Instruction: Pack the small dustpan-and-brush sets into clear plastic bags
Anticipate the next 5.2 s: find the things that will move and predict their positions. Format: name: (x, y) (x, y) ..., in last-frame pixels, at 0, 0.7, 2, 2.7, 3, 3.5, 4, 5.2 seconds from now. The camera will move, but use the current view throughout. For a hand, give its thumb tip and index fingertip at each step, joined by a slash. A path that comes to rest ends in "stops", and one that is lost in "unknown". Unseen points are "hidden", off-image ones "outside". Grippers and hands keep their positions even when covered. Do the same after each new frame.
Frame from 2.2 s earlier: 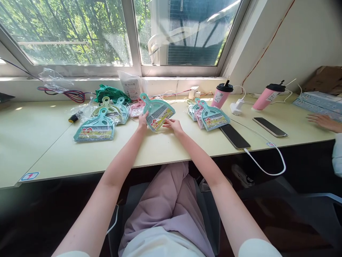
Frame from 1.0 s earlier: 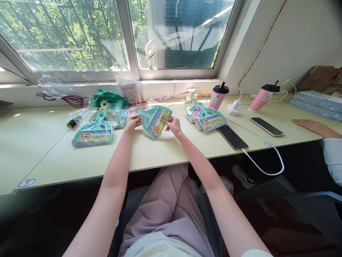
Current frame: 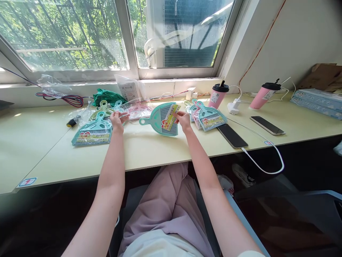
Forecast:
mint green dustpan: (162, 119) (157, 116) (158, 120) (157, 128) (155, 124) (149, 116) (164, 121) (155, 114)
small mint green brush: (162, 119) (157, 115) (182, 124) (181, 125) (181, 124) (171, 119) (164, 119) (155, 114)
colorful paper label card: (170, 117) (175, 119) hidden hidden hidden hidden hidden (179, 123)
clear plastic bag: (133, 109) (132, 119) stops
left hand: (113, 111)/(117, 110) (153, 110)/(151, 108) (149, 112)/(148, 118) (149, 125)/(150, 122) (149, 117)/(148, 116) (144, 107)/(145, 110) (161, 115)/(161, 115) (153, 114)/(151, 114)
right hand: (169, 112)/(172, 114) (176, 117)/(176, 116) (176, 106)/(171, 116) (188, 119)/(188, 120) (186, 120)/(188, 120) (176, 110)/(174, 110) (169, 112)/(173, 108) (178, 118)/(180, 116)

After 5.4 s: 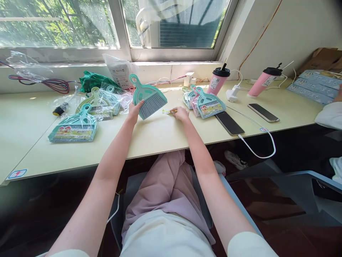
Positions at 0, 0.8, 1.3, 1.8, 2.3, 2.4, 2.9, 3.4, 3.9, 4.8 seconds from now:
mint green dustpan: (148, 99) (146, 97) (148, 97) (154, 98) (156, 100) (156, 101) (157, 101) (158, 101) (164, 97) (169, 103)
small mint green brush: (148, 99) (146, 97) (148, 96) (153, 97) (155, 99) (155, 99) (156, 99) (156, 100) (163, 96) (167, 101)
colorful paper label card: (170, 112) (171, 113) (171, 99) (165, 104) (164, 106) (164, 106) (164, 107) (165, 106) (170, 102) (174, 105)
clear plastic bag: (126, 104) (126, 104) (126, 104) (126, 104) (126, 104) (126, 104) (126, 104) (126, 104) (126, 101) (139, 113)
left hand: (146, 98)/(143, 98) (143, 97)/(139, 97) (147, 98)/(141, 97) (154, 102)/(146, 99) (159, 109)/(150, 100) (160, 111)/(150, 100) (160, 112)/(152, 100) (160, 112)/(151, 98) (143, 99)/(135, 94) (156, 111)/(156, 110)
right hand: (173, 115)/(170, 110) (170, 115)/(170, 105) (170, 100)/(170, 100) (163, 104)/(166, 106) (162, 105)/(166, 108) (163, 106)/(167, 107) (167, 104)/(174, 100) (166, 105)/(167, 104) (171, 103)/(173, 101) (174, 106)/(177, 103)

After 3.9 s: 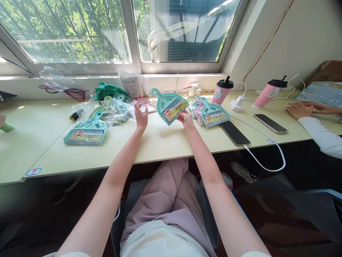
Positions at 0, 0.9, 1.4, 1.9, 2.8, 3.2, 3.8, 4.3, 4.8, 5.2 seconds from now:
mint green dustpan: (170, 106) (174, 111) (173, 111) (166, 117) (170, 118) (169, 119) (170, 102) (173, 101) (173, 99) (174, 97)
small mint green brush: (169, 105) (173, 110) (172, 110) (165, 117) (168, 118) (167, 118) (168, 101) (172, 100) (172, 97) (173, 96)
colorful paper label card: (175, 111) (179, 113) (179, 114) (173, 117) (177, 119) (175, 119) (174, 109) (177, 107) stops
clear plastic bag: (136, 110) (147, 121) (136, 118) (138, 118) (140, 122) (138, 119) (157, 94) (167, 92) (170, 90) (173, 91)
left hand: (150, 107)/(143, 102) (161, 119)/(162, 118) (145, 117)/(143, 112) (143, 117)/(140, 110) (148, 119)/(148, 120) (145, 113)/(146, 113) (156, 105)/(148, 99) (163, 107)/(165, 107) (165, 111)/(163, 122) (162, 111)/(160, 116)
right hand: (176, 111)/(178, 110) (179, 114)/(182, 111) (178, 115)/(181, 112) (174, 118)/(175, 116) (179, 118)/(179, 115) (176, 119)/(176, 116) (175, 110)/(176, 109) (176, 108)/(179, 108) stops

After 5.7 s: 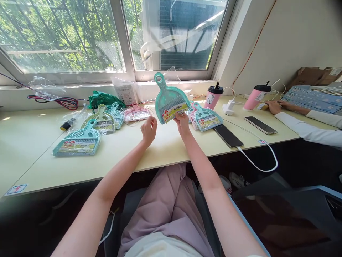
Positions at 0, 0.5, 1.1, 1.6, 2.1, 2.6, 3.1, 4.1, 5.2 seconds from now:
mint green dustpan: (170, 101) (167, 104) (180, 99) (185, 98) (186, 98) (179, 100) (169, 106) (168, 108) (167, 108)
small mint green brush: (170, 101) (166, 102) (179, 98) (185, 96) (186, 97) (179, 99) (169, 105) (168, 107) (166, 107)
colorful paper label card: (175, 111) (171, 110) (183, 108) (185, 108) (186, 108) (180, 110) (171, 115) stops
clear plastic bag: (168, 96) (166, 100) (180, 97) (185, 96) (186, 97) (179, 99) (169, 105) (168, 108) (167, 108)
left hand: (156, 118)/(154, 122) (161, 109)/(162, 111) (177, 107)/(173, 110) (176, 106)/(179, 107) (174, 115)/(175, 112) (171, 115)/(166, 113) (167, 116)/(165, 112) (167, 120)/(165, 113) (168, 117)/(164, 112)
right hand: (175, 112)/(177, 110) (170, 112)/(173, 111) (180, 111)/(182, 107) (184, 110)/(186, 107) (186, 108)/(187, 106) (181, 110)/(183, 107) (179, 111)/(178, 111) (179, 115)/(180, 113) (170, 114)/(177, 107)

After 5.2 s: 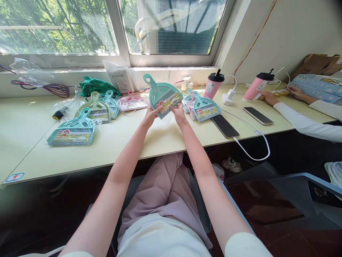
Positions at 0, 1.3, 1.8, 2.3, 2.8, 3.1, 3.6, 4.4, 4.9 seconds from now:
mint green dustpan: (164, 97) (166, 96) (165, 97) (163, 96) (163, 97) (164, 95) (167, 96) (167, 96) (142, 94)
small mint green brush: (163, 96) (166, 94) (164, 95) (163, 94) (162, 96) (163, 94) (166, 94) (167, 94) (142, 92)
colorful paper label card: (169, 104) (171, 102) (169, 103) (167, 103) (167, 104) (168, 102) (171, 102) (171, 103) (146, 99)
clear plastic bag: (164, 97) (166, 96) (165, 97) (163, 96) (163, 97) (164, 95) (167, 96) (167, 96) (142, 93)
left hand: (164, 107)/(161, 101) (161, 99)/(162, 101) (166, 105)/(163, 102) (164, 107)/(161, 104) (163, 108)/(160, 104) (165, 108)/(162, 105) (167, 108)/(164, 103) (166, 109)/(163, 104) (138, 109)/(138, 104)
right hand: (167, 103)/(175, 96) (172, 100)/(180, 94) (170, 100)/(179, 96) (168, 104)/(177, 98) (167, 106)/(176, 99) (168, 106)/(177, 99) (177, 103)/(180, 98) (177, 101)/(179, 99) (169, 105)/(169, 96)

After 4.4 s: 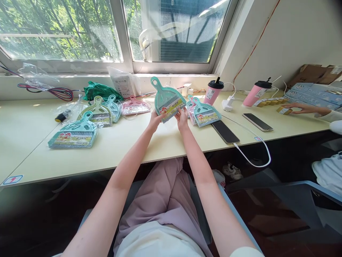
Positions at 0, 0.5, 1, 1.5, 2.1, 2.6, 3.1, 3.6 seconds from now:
mint green dustpan: (168, 101) (144, 99) (151, 106) (157, 110) (161, 109) (165, 109) (163, 104) (162, 106)
small mint green brush: (168, 100) (144, 98) (150, 105) (156, 109) (160, 108) (165, 108) (163, 103) (162, 105)
colorful paper label card: (172, 108) (148, 104) (153, 111) (158, 115) (162, 116) (166, 115) (163, 112) (163, 114)
clear plastic bag: (168, 101) (144, 98) (151, 106) (157, 110) (161, 109) (165, 109) (163, 104) (162, 106)
left hand: (167, 114)/(164, 109) (140, 113)/(140, 108) (145, 116)/(145, 112) (150, 121)/(152, 116) (158, 122)/(158, 116) (159, 116)/(161, 114) (156, 109)/(155, 112) (154, 109)/(154, 112)
right hand: (178, 106)/(180, 105) (170, 111)/(171, 101) (166, 112)/(169, 106) (168, 109)/(171, 110) (173, 108)/(178, 103) (175, 114)/(177, 112) (174, 112)/(176, 111) (170, 111)/(173, 111)

